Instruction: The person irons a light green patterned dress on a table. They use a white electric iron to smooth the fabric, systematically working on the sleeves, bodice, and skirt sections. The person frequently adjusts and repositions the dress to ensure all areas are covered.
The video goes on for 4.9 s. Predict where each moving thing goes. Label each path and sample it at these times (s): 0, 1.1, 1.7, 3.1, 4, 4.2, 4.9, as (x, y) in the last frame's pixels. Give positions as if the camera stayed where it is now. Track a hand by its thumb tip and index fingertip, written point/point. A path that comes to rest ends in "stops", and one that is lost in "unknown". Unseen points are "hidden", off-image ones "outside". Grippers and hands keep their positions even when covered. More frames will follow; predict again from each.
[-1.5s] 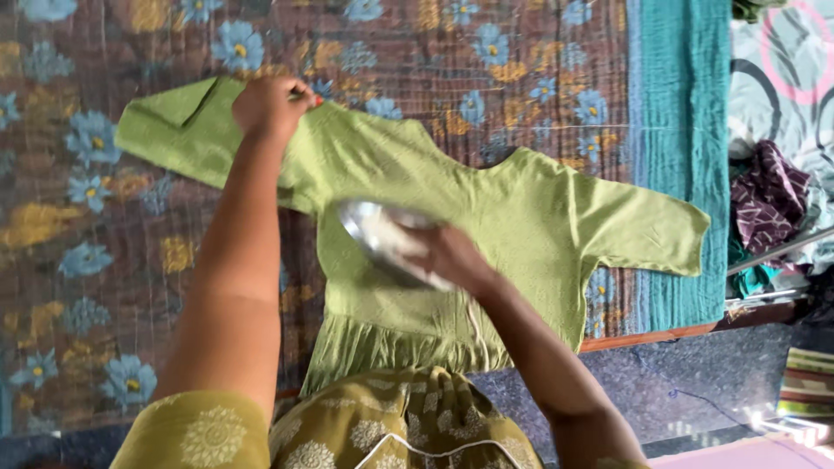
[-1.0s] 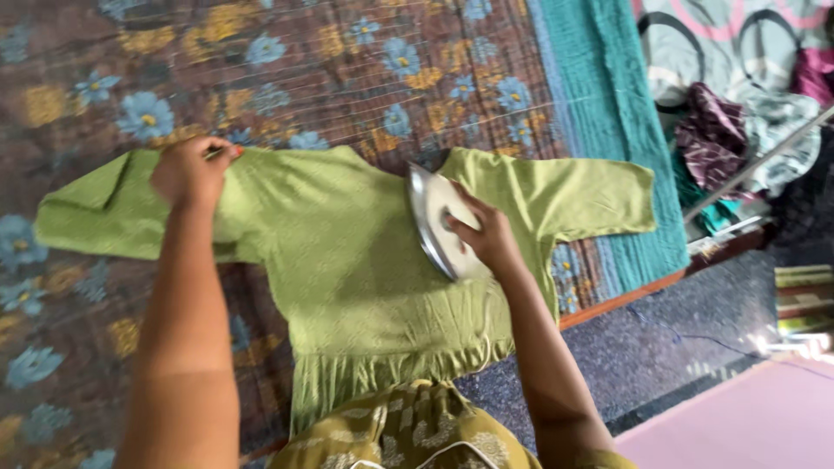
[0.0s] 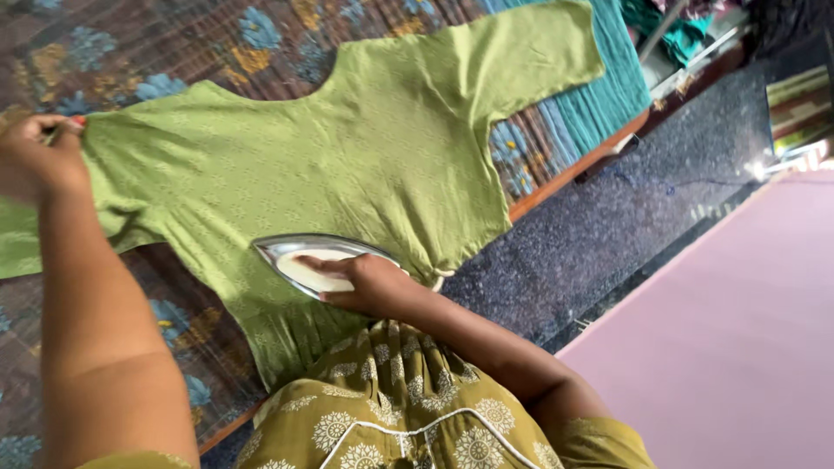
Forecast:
white electric iron: (319, 267) (396, 248) (546, 172) (202, 147) (20, 172) (62, 206) (22, 180)
light green patterned dress: (332, 202) (363, 187) (363, 197) (315, 213) (291, 221) stops
left hand: (71, 124)/(68, 125) (310, 235)/(308, 201) (259, 206)/(237, 175) outside outside outside outside
right hand: (326, 297)/(314, 260) (397, 256)/(386, 218) (548, 155)/(566, 118) (215, 146)/(174, 102) (29, 169)/outside (84, 202)/(29, 178) (20, 179)/outside

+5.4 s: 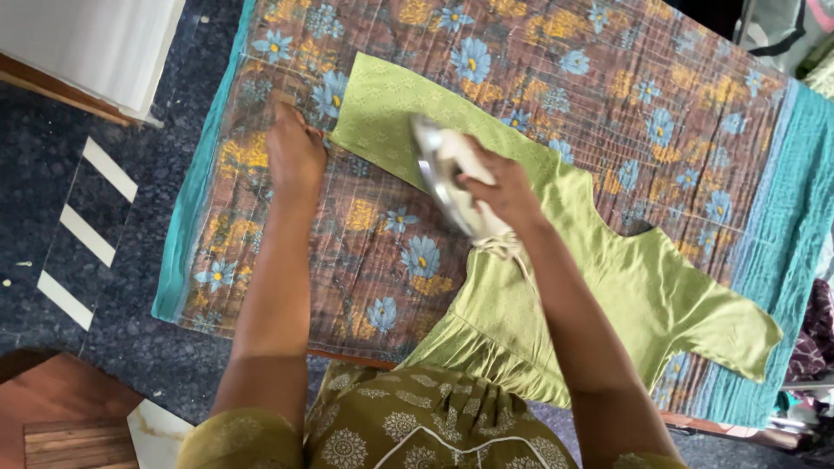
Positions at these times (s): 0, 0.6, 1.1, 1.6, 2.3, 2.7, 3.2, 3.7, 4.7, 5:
white electric iron: (456, 180) (522, 242) (526, 311) (505, 356) (507, 338) (587, 256) (539, 329) (548, 361) (648, 386) (712, 333)
light green patterned dress: (528, 300) (528, 300) (572, 337) (562, 332) (559, 330) (536, 322) (554, 312) (563, 306) stops
left hand: (310, 130)/(296, 120) (311, 145)/(302, 131) (402, 186)/(388, 197) (442, 122)/(430, 132) (430, 103)/(425, 116) (377, 104)/(377, 109) (369, 117)/(363, 122) (462, 288)/(469, 261) (545, 315)/(550, 278) (533, 314)/(540, 278)
right hand: (459, 182)/(465, 140) (533, 252)/(531, 210) (538, 328)/(533, 292) (515, 394)/(504, 363) (494, 365)/(490, 329) (584, 255)/(597, 228) (520, 328)/(527, 288) (508, 345)/(537, 309) (615, 363)/(635, 320) (722, 316)/(719, 297)

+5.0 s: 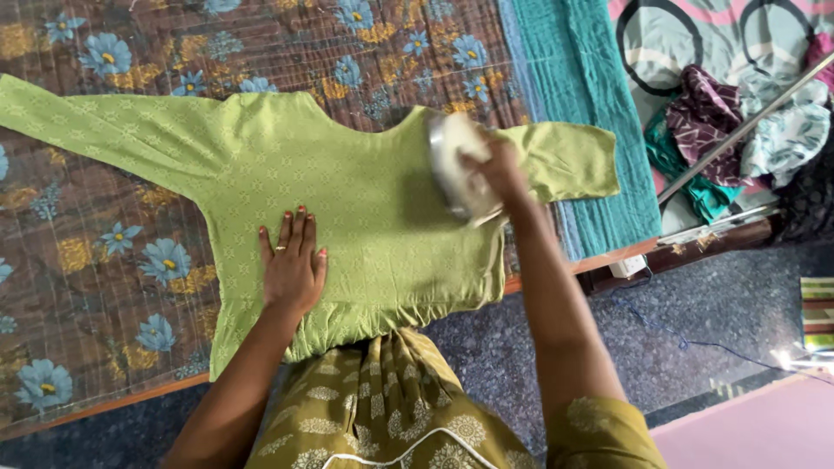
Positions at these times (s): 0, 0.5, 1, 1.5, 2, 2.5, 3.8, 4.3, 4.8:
white electric iron: (463, 167) (425, 266) (646, 289) outside (821, 108) (823, 108) (517, 152) stops
light green patterned dress: (358, 221) (358, 221) (358, 221) (358, 221) (358, 221) (301, 197) (383, 208) (371, 99) (350, 136)
left hand: (322, 250)/(308, 216) (303, 247)/(291, 212) (293, 228)/(278, 192) (440, 184)/(443, 180) (481, 218)/(499, 212) (448, 136)/(433, 111) (274, 217)/(266, 221) outside unknown
right hand: (469, 146)/(470, 132) (421, 241)/(405, 219) (528, 241)/(550, 207) (554, 246)/(570, 219) (626, 180)/(652, 157) (589, 207)/(606, 193) (514, 238)/(520, 241) outside outside

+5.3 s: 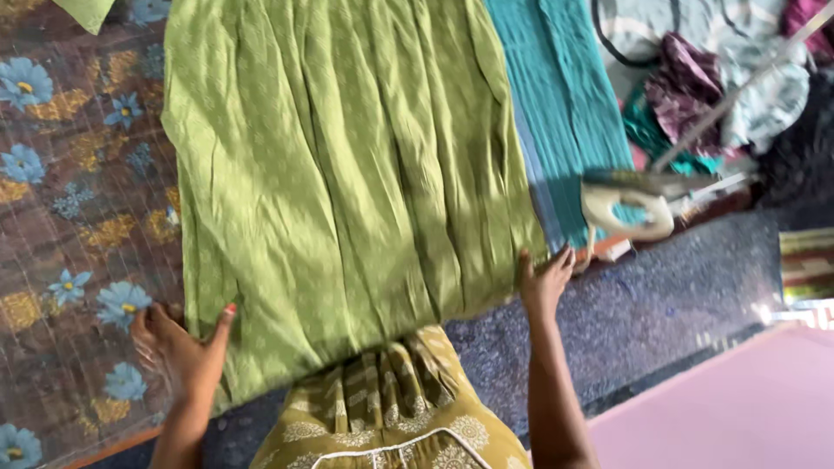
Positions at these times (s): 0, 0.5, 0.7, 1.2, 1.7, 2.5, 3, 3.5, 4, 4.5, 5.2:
white electric iron: (629, 205) (629, 205) (629, 205) (629, 205) (629, 205) (826, 315) hidden (154, 218) (212, 110) (204, 150) (184, 128)
light green patterned dress: (352, 150) (401, 143) (413, 137) (418, 128) (418, 114) (382, 117) (380, 121) (382, 108) (381, 97) (361, 98) (351, 98)
left hand: (234, 311)/(152, 304) (316, 316)/(296, 312) (317, 297)/(321, 290) (293, 310)/(296, 296) (272, 374)/(241, 358) (284, 284)/(262, 288) (195, 190)/(181, 189) (163, 164)/(167, 170) (139, 154)/(138, 153) (132, 154)/(130, 154) (120, 159)/(120, 159)
right hand: (519, 250)/(565, 239) (543, 257)/(546, 255) (574, 256)/(567, 254) (607, 271)/(598, 265) (634, 246)/(679, 240) (665, 235)/(680, 225) (640, 265)/(678, 245) (309, 218)/(312, 158) (319, 126)/(319, 86) (295, 170)/(282, 140) (258, 137)/(246, 95)

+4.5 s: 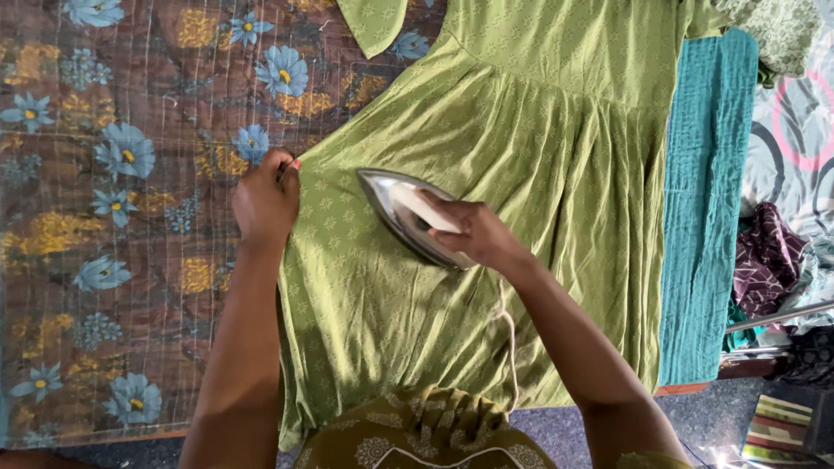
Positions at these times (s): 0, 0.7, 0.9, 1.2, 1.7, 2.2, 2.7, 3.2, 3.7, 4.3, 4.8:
white electric iron: (420, 219) (397, 187) (426, 140) (459, 91) (463, 137) (414, 153) (354, 237) (500, 227) (524, 275) (557, 280) (542, 317)
light green patterned dress: (502, 176) (501, 177) (496, 186) (489, 167) (495, 157) (496, 161) (494, 153) (428, 207) stops
left hand: (293, 165)/(291, 164) (279, 165)/(278, 164) (278, 161)/(275, 161) (285, 136)/(281, 137) (377, 51)/(378, 56) (385, 56)/(378, 53) (373, 41)/(373, 54) (376, 153)/(366, 114) (394, 221)/(387, 186) (400, 272)/(391, 231) (405, 277)/(396, 238)
right hand: (439, 232)/(434, 198) (421, 193)/(420, 149) (438, 151)/(439, 103) (465, 88)/(476, 34) (468, 136)/(483, 93) (426, 165)/(424, 133) (365, 276)/(348, 244) (519, 232)/(528, 209) (540, 288)/(543, 249) (558, 277)/(580, 250) (557, 311)/(545, 291)

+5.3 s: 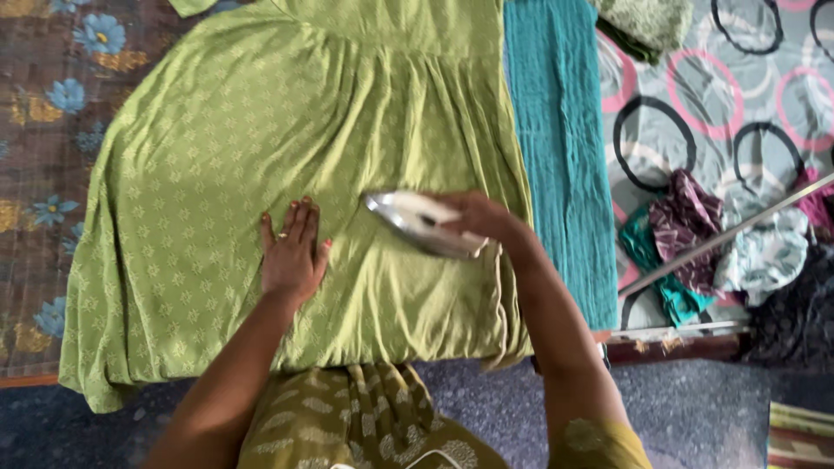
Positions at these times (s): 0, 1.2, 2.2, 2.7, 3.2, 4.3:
white electric iron: (424, 223) (385, 153) (481, 204) (451, 314) (523, 247) (477, 106)
left hand: (327, 241)/(313, 206) (323, 243)/(303, 213) (299, 247)/(280, 218) (306, 241)/(285, 211) (347, 245)/(335, 216) (385, 255)/(386, 222)
right hand: (437, 232)/(424, 195) (397, 154)/(386, 116) (497, 213)/(483, 177) (477, 325)/(465, 305) (522, 247)/(547, 216) (482, 97)/(491, 65)

